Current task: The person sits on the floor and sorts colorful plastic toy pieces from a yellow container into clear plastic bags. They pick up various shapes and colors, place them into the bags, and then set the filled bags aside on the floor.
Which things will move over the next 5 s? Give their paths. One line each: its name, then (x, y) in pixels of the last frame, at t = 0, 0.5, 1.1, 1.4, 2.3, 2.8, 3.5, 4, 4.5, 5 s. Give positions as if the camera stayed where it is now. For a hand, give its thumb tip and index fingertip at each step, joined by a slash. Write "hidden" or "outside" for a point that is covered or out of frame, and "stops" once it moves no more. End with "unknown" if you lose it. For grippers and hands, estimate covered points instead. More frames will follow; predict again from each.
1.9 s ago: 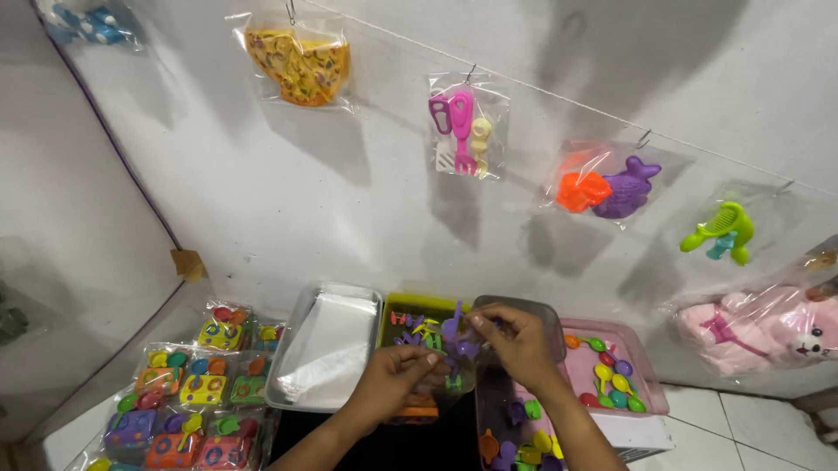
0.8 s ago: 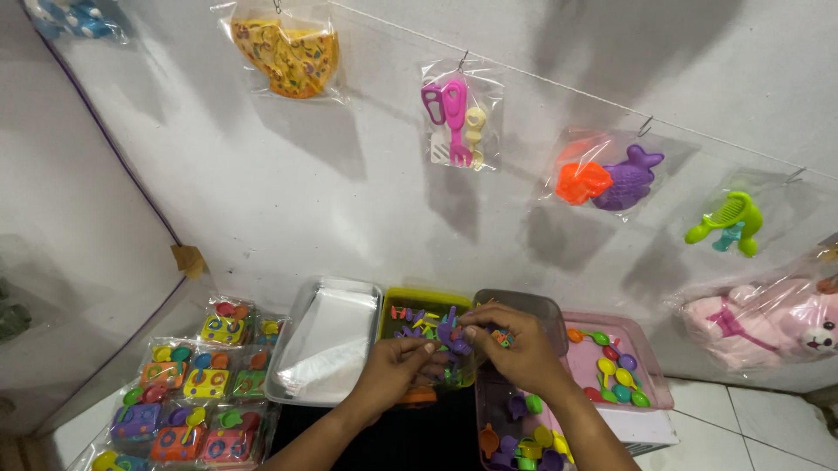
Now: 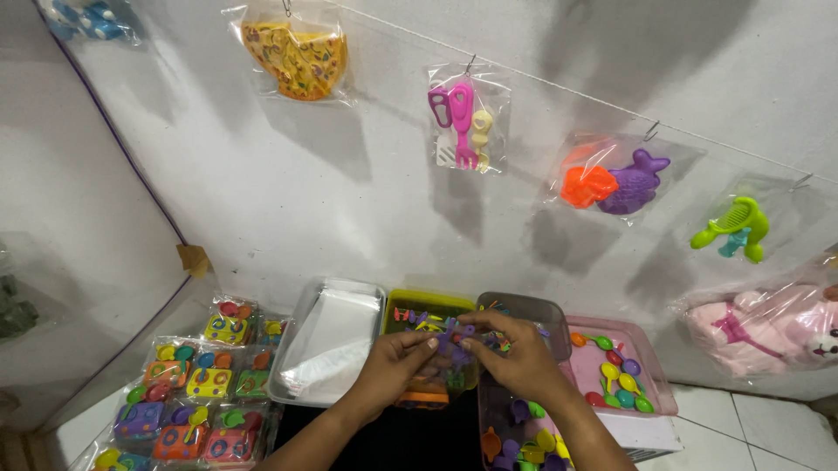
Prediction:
clear plastic bag with orange toy stove: (437, 364) (446, 359) (459, 372) (462, 372) (452, 366) (442, 359) (443, 363) (442, 357) (446, 357) (461, 370)
purple toy utensils: (450, 344) (457, 342) (473, 346) (475, 356) (470, 336) (489, 311) (458, 344) (450, 349) (455, 346) (471, 348)
left hand: (434, 347)/(446, 343) (444, 376)/(446, 331) (440, 406)/(447, 394) (441, 403)/(449, 397) (440, 359)/(447, 360) (438, 362)/(443, 363) (437, 362)/(443, 357) (432, 352)/(440, 351) (445, 375)/(447, 350) (447, 433)/(453, 423)
right hand: (468, 346)/(460, 323) (473, 335)/(464, 324) (487, 323)/(474, 324) (480, 330)/(472, 319) (485, 328)/(483, 313) (510, 306)/(508, 292) (473, 333)/(464, 323) (462, 343)/(469, 297) (462, 341)/(457, 329) (478, 318)/(469, 309)

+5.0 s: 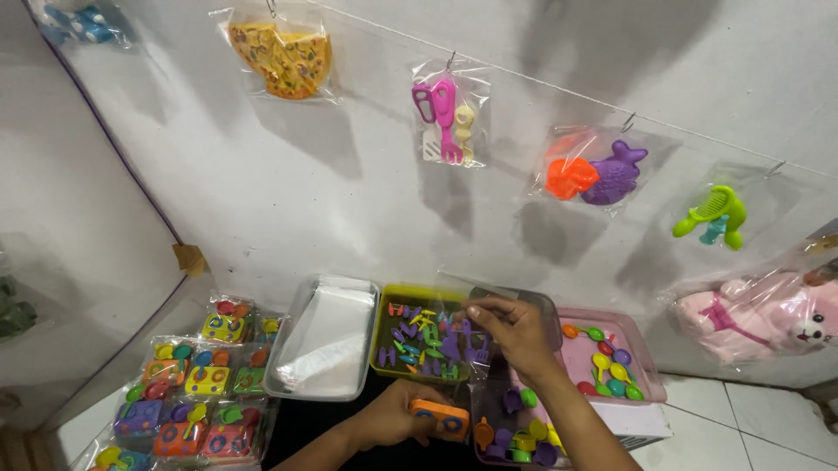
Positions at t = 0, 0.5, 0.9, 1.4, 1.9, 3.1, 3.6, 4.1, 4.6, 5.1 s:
clear plastic bag with orange toy stove: (456, 366) (458, 369) (456, 367) (441, 357) (434, 339) (443, 319) (443, 320) (446, 317) (444, 321) (446, 324)
purple toy utensils: (465, 344) (468, 349) (453, 380) (439, 372) (429, 352) (444, 312) (448, 314) (448, 310) (445, 317) (446, 327)
left hand: (442, 428)/(449, 419) (452, 430)/(457, 423) (452, 433)/(462, 421) (444, 414)/(452, 406) (438, 377)/(446, 376) (410, 342)/(387, 303) (414, 342)/(402, 318) (417, 342)/(410, 328) (407, 334)/(410, 315) (406, 330)/(417, 316)
right hand: (471, 314)/(463, 305) (476, 314)/(468, 308) (468, 334)/(461, 317) (460, 383)/(454, 354) (443, 355)/(450, 348) (439, 347)/(437, 337) (438, 352)/(436, 328) (446, 341)/(439, 322) (449, 339)/(443, 320) (463, 317)/(455, 314)

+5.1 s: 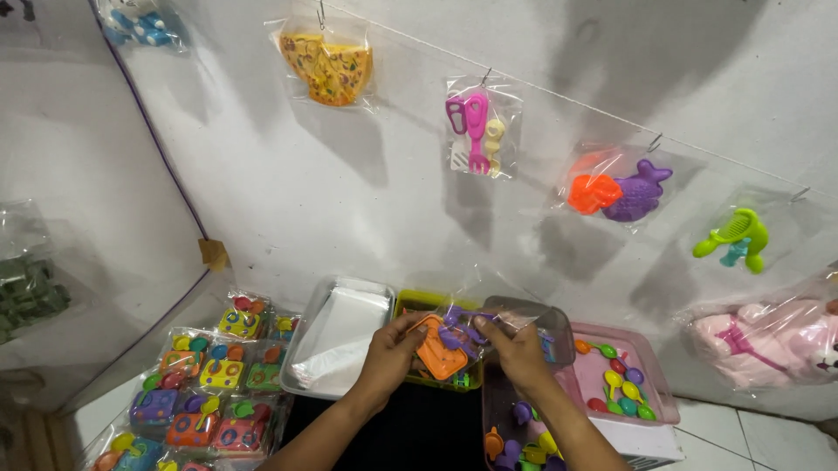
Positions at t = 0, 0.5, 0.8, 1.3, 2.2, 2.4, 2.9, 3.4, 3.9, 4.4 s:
clear plastic bag with orange toy stove: (461, 330) (461, 331) (459, 336) (458, 333) (460, 335) (460, 338) (457, 332) (457, 332) (456, 335) (447, 316)
purple toy utensils: (461, 332) (459, 335) (456, 343) (453, 337) (456, 341) (453, 345) (450, 337) (451, 339) (450, 342) (442, 326)

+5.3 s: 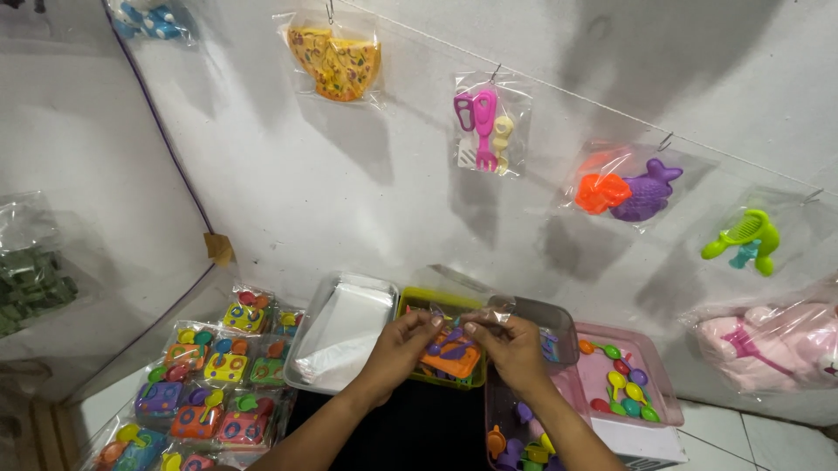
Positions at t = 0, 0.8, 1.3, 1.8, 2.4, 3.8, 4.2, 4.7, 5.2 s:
clear plastic bag with orange toy stove: (458, 330) (447, 325) (448, 325) (442, 336) (431, 367) (439, 328) (437, 308) (432, 300) (434, 301)
purple toy utensils: (452, 344) (442, 340) (441, 343) (437, 351) (421, 391) (417, 369) hidden hidden hidden
left hand: (436, 325)/(445, 330) (420, 312)/(434, 315) (422, 309)/(427, 324) (420, 312)/(436, 306) (434, 338)/(444, 343) (428, 313)/(437, 306) (418, 299)/(429, 294) (406, 294)/(422, 292) (407, 291)/(424, 288)
right hand: (469, 331)/(464, 319) (474, 324)/(460, 321) (479, 320)/(463, 319) (470, 331)/(461, 329) (495, 353)/(469, 317) (589, 287)/(593, 278) (565, 337)/(561, 334) (456, 351)/(447, 348) (436, 370)/(437, 353)

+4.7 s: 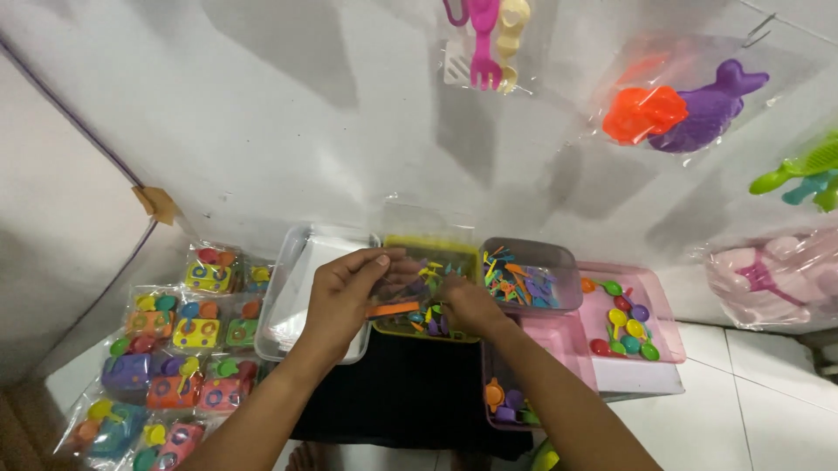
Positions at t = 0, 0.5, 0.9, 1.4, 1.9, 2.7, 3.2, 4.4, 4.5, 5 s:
clear plastic bag with orange toy stove: (416, 262) (419, 262) (420, 254) (416, 256) (420, 267) (430, 318) (439, 292) (434, 306) (424, 299) (428, 332)
purple toy utensils: hidden hidden hidden hidden hidden (414, 347) hidden (410, 354) (401, 342) (412, 370)
small blue toy piece: hidden hidden hidden hidden (471, 247) (540, 232) (546, 248) (511, 270) (527, 251) (512, 260)
left hand: (384, 258)/(404, 252) (385, 253)/(405, 247) (388, 247)/(409, 239) (382, 241)/(403, 234) (398, 251)/(406, 240) (437, 283)/(448, 282) (429, 275)/(436, 265) (420, 269)/(421, 257) (421, 273)/(422, 263) (448, 296)/(450, 288)
right hand: (446, 303)/(436, 299) (425, 321)/(425, 302) (413, 322)/(425, 315) (433, 298)/(431, 286) (480, 245)/(483, 232) (554, 236)/(555, 219) (558, 246)/(549, 229) (513, 283)/(503, 259) (535, 259)/(532, 235) (515, 275)/(503, 247)

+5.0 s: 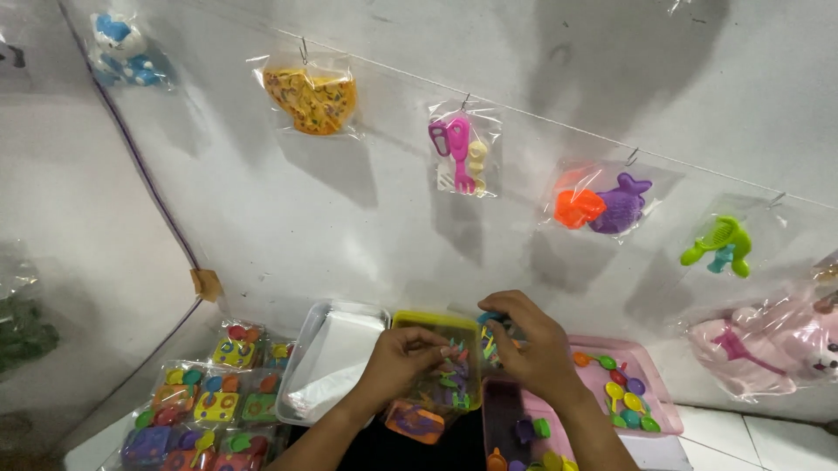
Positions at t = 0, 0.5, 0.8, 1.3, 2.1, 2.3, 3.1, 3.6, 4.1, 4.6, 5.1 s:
clear plastic bag with orange toy stove: (429, 387) (440, 373) (435, 381) (439, 366) (461, 360) (465, 366) (454, 362) (452, 355) (452, 347) stops
purple toy utensils: (415, 421) (417, 418) (419, 415) (418, 400) (458, 402) (457, 407) (452, 397) (447, 392) (450, 392) (450, 385) (453, 386)
small blue toy piece: (491, 318) (470, 342) (469, 340) (456, 341) (469, 327) (474, 330) (455, 341) (457, 342) (458, 354) stops
left hand: (446, 354)/(448, 349) (448, 360)/(451, 354) (447, 358)/(451, 352) (444, 351)/(448, 345) (448, 393)/(458, 374) (447, 394)/(459, 389) (444, 383)/(454, 374) (447, 380)/(456, 371) (446, 379)/(451, 371) (438, 375)/(450, 358) (441, 378)/(451, 360)
right hand: (494, 330)/(483, 307) (485, 345)/(467, 326) (470, 354)/(460, 334) (470, 337)/(478, 295) (486, 323)/(480, 313) (490, 317)/(491, 308) (471, 344)/(465, 333) (474, 337)/(463, 336) (465, 347)/(463, 342) (470, 345)/(463, 338) (464, 346)/(463, 329)

